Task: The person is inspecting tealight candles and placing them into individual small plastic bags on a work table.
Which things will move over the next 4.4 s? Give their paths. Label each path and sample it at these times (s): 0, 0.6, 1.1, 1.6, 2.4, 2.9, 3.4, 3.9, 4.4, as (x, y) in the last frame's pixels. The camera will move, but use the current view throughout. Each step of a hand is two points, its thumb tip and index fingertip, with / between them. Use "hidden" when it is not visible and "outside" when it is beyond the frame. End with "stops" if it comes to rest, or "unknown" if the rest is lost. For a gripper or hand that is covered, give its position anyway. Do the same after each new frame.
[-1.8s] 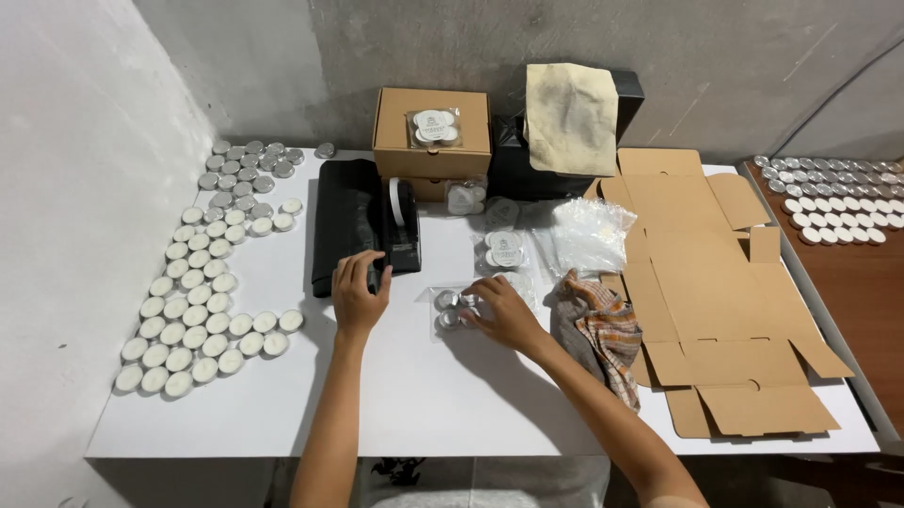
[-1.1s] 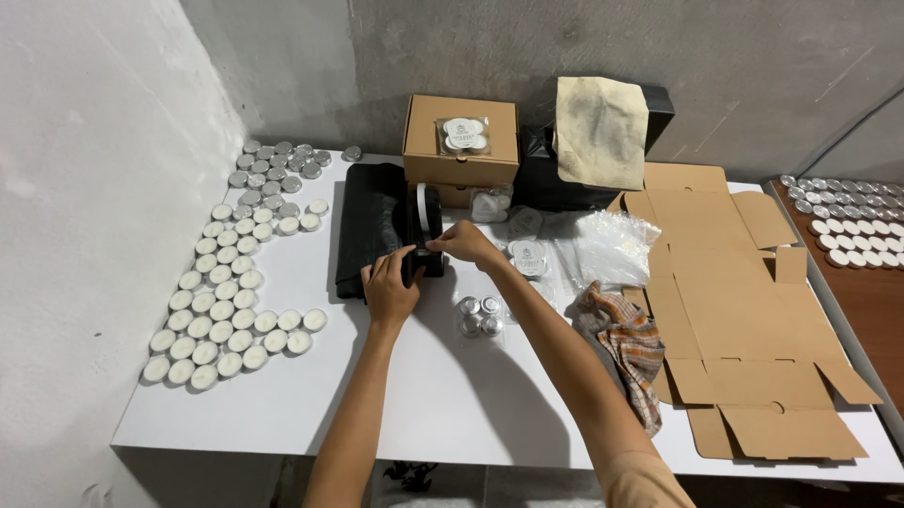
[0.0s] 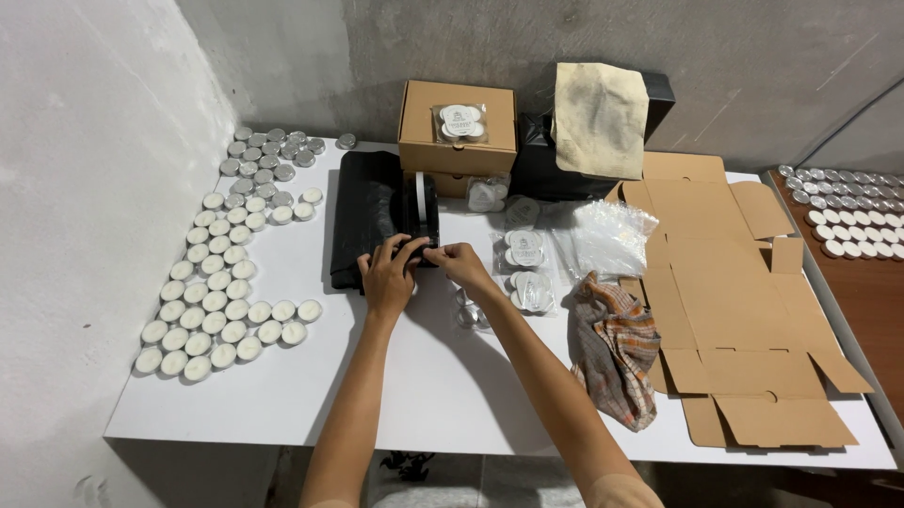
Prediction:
strip of clear tape: (424, 251) (424, 275) hidden hidden hidden hidden hidden hidden hidden
left hand: (417, 257)/(425, 240) (414, 255)/(425, 244) (458, 285)/(450, 279) (471, 300)/(445, 276) (461, 283)/(454, 263) (461, 286)/(453, 261) (468, 300)/(473, 294) (473, 308)/(472, 303) (475, 324)/(474, 301)
right hand: (422, 252)/(426, 263) (423, 274)/(428, 281) (493, 287)/(500, 270) (490, 305)/(500, 279) (493, 284)/(507, 261) (504, 287)/(530, 261) (504, 301)/(521, 274) (495, 330)/(512, 300) (496, 325)/(506, 304)

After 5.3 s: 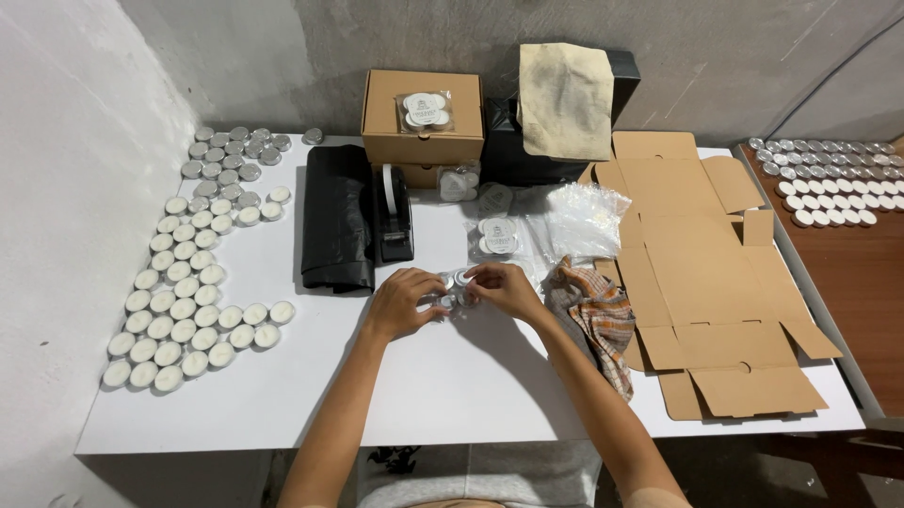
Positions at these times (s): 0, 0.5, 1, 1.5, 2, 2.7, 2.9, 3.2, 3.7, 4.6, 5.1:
clear bag of four tealights: (455, 291) (454, 289) (455, 288) (455, 289) (455, 290) (456, 290) (457, 289) (458, 295) (460, 298) (465, 296) (512, 279)
left hand: (451, 311)/(444, 294) (450, 311)/(445, 292) (450, 313)/(452, 285) (451, 311)/(450, 289) (451, 315)/(449, 280) (449, 315)/(441, 280) (450, 316)/(443, 281) (449, 300)/(442, 267) (449, 312)/(448, 286) (450, 331)/(450, 267) (456, 307)/(458, 277)
right hand: (468, 290)/(466, 277) (459, 288)/(471, 265) (455, 290)/(475, 268) (458, 288)/(478, 273) (475, 292)/(462, 274) (474, 307)/(462, 297) (472, 308)/(467, 301) (470, 298)/(470, 274) (477, 306)/(480, 291) (480, 326)/(472, 276) (521, 316)/(524, 257)

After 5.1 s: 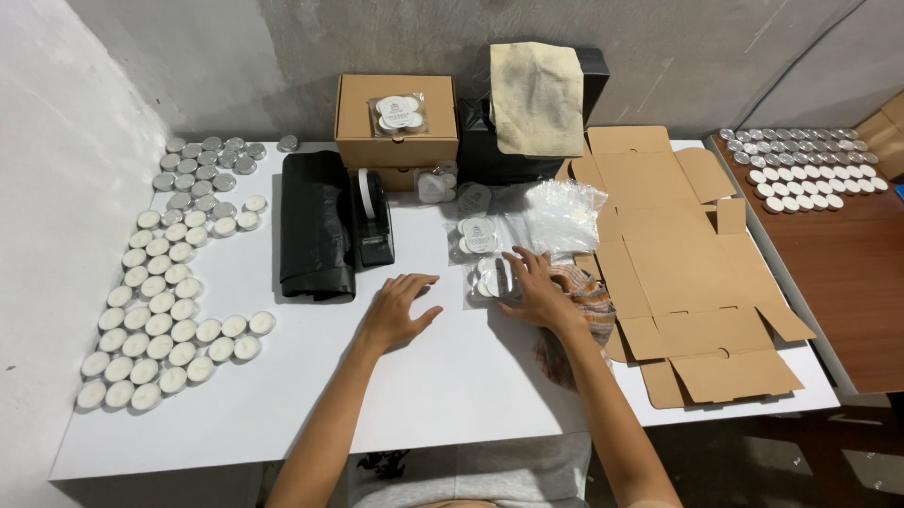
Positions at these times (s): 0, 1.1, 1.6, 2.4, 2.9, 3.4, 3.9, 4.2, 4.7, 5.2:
empty clear plastic bag: hidden hidden hidden (523, 237) (522, 233) (510, 212) (483, 189) (489, 214) (465, 250) (449, 257)
left hand: (438, 309)/(438, 279) (467, 303)/(460, 268) (480, 272)/(481, 262) (525, 233)/(521, 238) (521, 234)/(519, 230) (499, 227)/(499, 219) (481, 226)/(477, 203) (479, 242)/(467, 225) (444, 249)/(432, 244) (453, 262)/(441, 255)
right hand: (503, 314)/(503, 255) (525, 249)/(552, 228) (544, 239)/(545, 227) (555, 232)/(561, 237) (556, 235)/(544, 225) (543, 244)/(545, 233) (542, 240)/(543, 238) (510, 261)/(503, 243) (492, 264)/(500, 251) (491, 252)/(487, 241)

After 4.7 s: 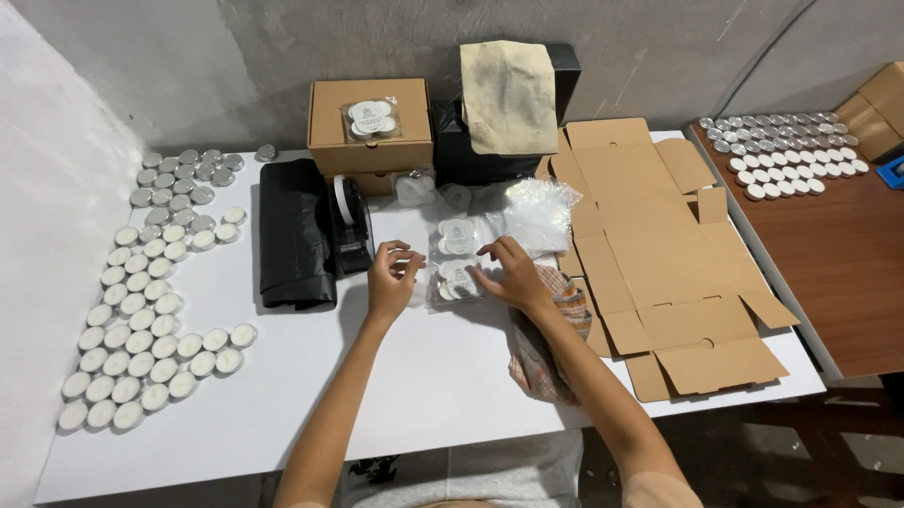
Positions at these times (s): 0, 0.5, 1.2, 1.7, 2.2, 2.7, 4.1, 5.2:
empty clear plastic bag: (441, 254) (426, 262) (403, 253) (405, 254) (398, 249) (408, 273) (430, 279) (409, 304)
left hand: (420, 254)/(408, 249) (429, 267)/(418, 260) (411, 266)/(400, 258) (414, 263)/(403, 256) (409, 262)/(398, 245) (408, 266)/(391, 236) (418, 282)/(417, 272) (388, 310)/(384, 290)
right hand: (469, 266)/(477, 254) (469, 255)/(463, 243) (461, 297)/(454, 268) (459, 281)/(468, 244) (447, 281)/(458, 230) (446, 301)/(451, 238) (464, 257)/(463, 250) (443, 273)/(444, 260)

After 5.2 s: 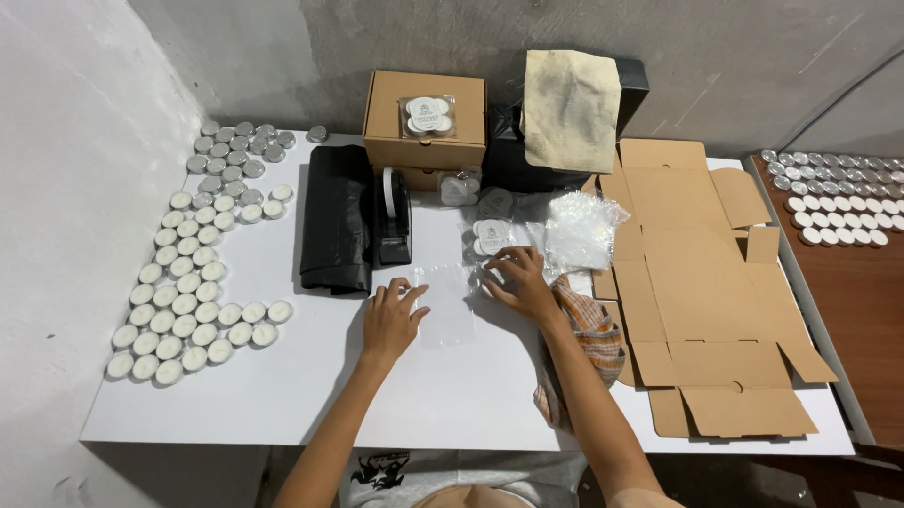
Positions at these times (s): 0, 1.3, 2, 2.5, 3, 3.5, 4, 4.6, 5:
white tealight candle: (280, 312) (307, 308) (548, 288) (552, 294) (547, 294) (546, 296) (548, 300) (535, 288) (541, 293)
orange and grey plaid cloth: (582, 347) (582, 347) (571, 364) (562, 361) (558, 363) stops
left hand: (423, 308)/(422, 288) (318, 316)/(304, 297) (555, 299)/(553, 275) (556, 310)/(556, 285) (550, 308)/(549, 284) (548, 306)/(548, 287) (547, 311)/(548, 292) (540, 297)/(538, 274) (545, 302)/(545, 279)
right hand: (483, 280)/(485, 267) (502, 261)/(499, 246) (568, 293)/(560, 281) (564, 286)/(566, 280) (565, 287)/(554, 283) (564, 289)/(550, 288) (566, 294)/(556, 292) (554, 296)/(549, 289) (555, 294)/(552, 293)

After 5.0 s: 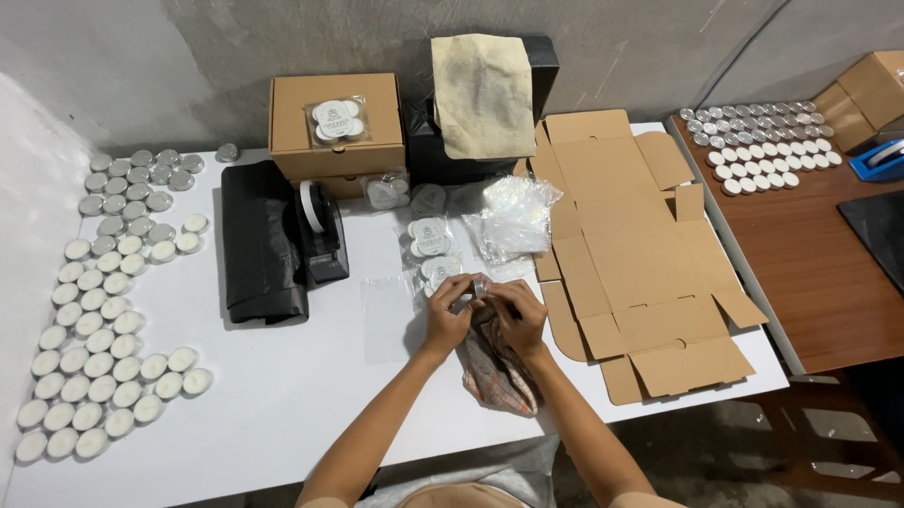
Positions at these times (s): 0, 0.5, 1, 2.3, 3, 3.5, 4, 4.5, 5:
right hand: (489, 288)/(485, 288) (478, 298)/(470, 296) (495, 279)/(490, 278) (481, 298)/(467, 298) (495, 281)/(488, 280) (488, 285)/(480, 288) (486, 291)/(478, 293) (477, 300)/(472, 305) (490, 288)/(489, 286)

